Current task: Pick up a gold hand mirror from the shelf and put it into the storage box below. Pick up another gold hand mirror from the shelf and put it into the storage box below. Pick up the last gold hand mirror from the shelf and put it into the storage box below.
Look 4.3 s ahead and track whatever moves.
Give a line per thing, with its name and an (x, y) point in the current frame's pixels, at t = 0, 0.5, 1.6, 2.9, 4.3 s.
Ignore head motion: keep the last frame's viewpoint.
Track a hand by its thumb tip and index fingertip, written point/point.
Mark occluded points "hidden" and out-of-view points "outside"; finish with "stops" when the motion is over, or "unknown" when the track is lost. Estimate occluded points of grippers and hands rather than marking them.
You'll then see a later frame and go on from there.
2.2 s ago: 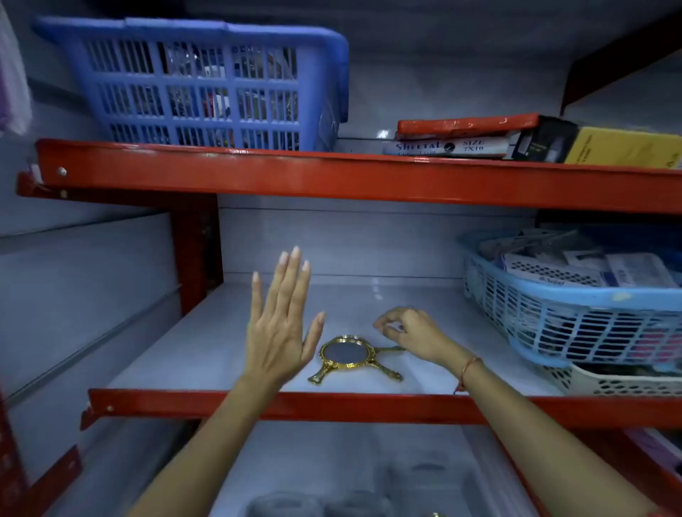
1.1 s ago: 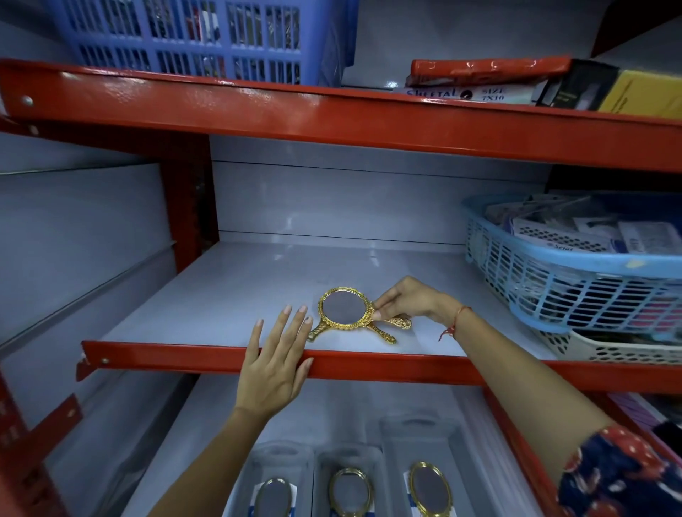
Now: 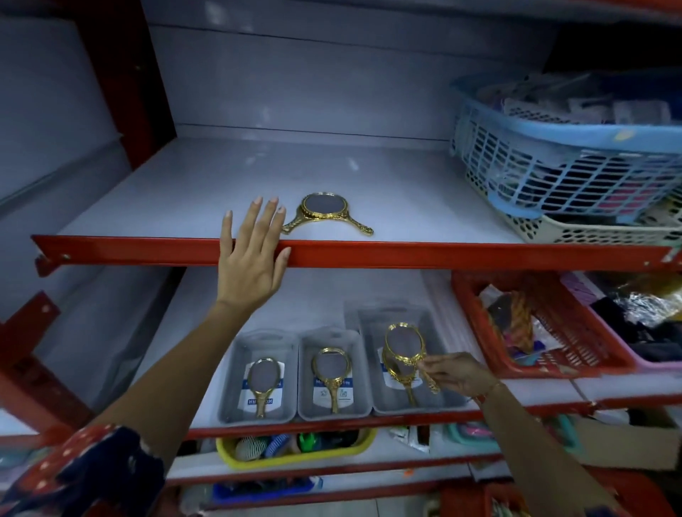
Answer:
ornate oval gold hand mirror: (408, 349) (406, 363) stops
round gold hand mirror: (329, 208) (329, 208) (329, 207) (332, 362) (328, 372)
left hand: (285, 241)/(276, 203) (283, 242)/(279, 204) (265, 225)/(245, 188) (259, 227)/(248, 186) (240, 218)/(224, 183)
right hand: (422, 372)/(421, 367) (423, 385)/(427, 384) (341, 227)/(353, 220) (331, 391)/(344, 390) (293, 213)/(315, 212)

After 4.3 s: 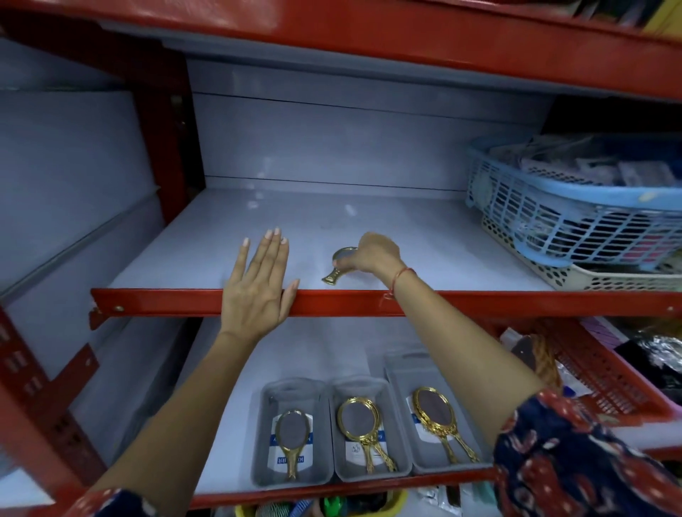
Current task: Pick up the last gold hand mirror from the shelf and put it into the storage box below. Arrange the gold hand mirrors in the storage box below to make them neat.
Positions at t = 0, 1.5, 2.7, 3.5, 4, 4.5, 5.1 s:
small gold hand mirror: (343, 261) (353, 361) (289, 438) stops
left hand: (292, 269)/(275, 236) (292, 273)/(280, 239) (299, 360)/(301, 320) (270, 407)/(278, 425) (266, 401)/(280, 427) (266, 406)/(279, 431) (312, 390)/(332, 414)
right hand: (336, 263)/(360, 263) (370, 360)/(360, 348) (305, 428)/(300, 430) (306, 434)/(297, 433) (299, 439)/(291, 444) (297, 443)/(288, 446) (356, 399)/(347, 401)

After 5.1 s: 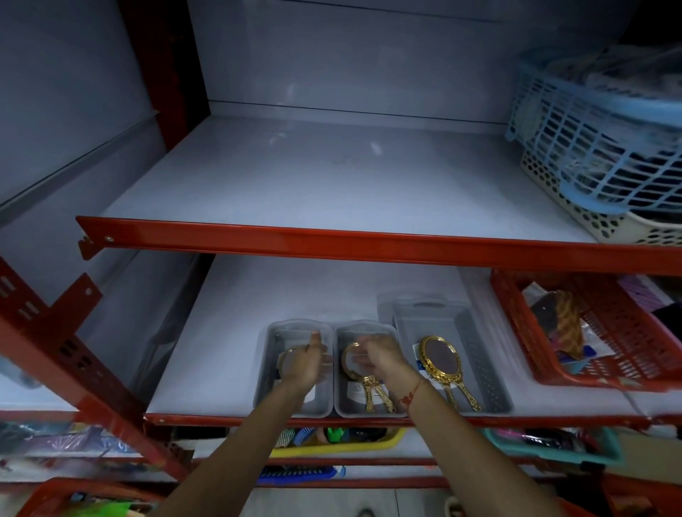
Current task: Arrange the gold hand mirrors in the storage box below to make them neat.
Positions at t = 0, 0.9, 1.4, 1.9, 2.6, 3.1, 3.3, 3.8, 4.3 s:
left hand: (315, 331)/(335, 356) (352, 343)/(364, 368) (347, 351)/(357, 375) (348, 351)/(365, 391) (383, 340)/(399, 358) (427, 355)/(442, 379) (425, 352)/(441, 377) (422, 352)/(447, 380) (424, 354)/(437, 385)
right hand: (360, 344)/(350, 345) (373, 373)/(368, 385) (370, 377)/(367, 387) (376, 381)/(371, 388) (444, 346)/(443, 348) (465, 381)/(462, 383) (462, 381)/(460, 383) (455, 390)/(453, 390) (455, 394)/(452, 395)

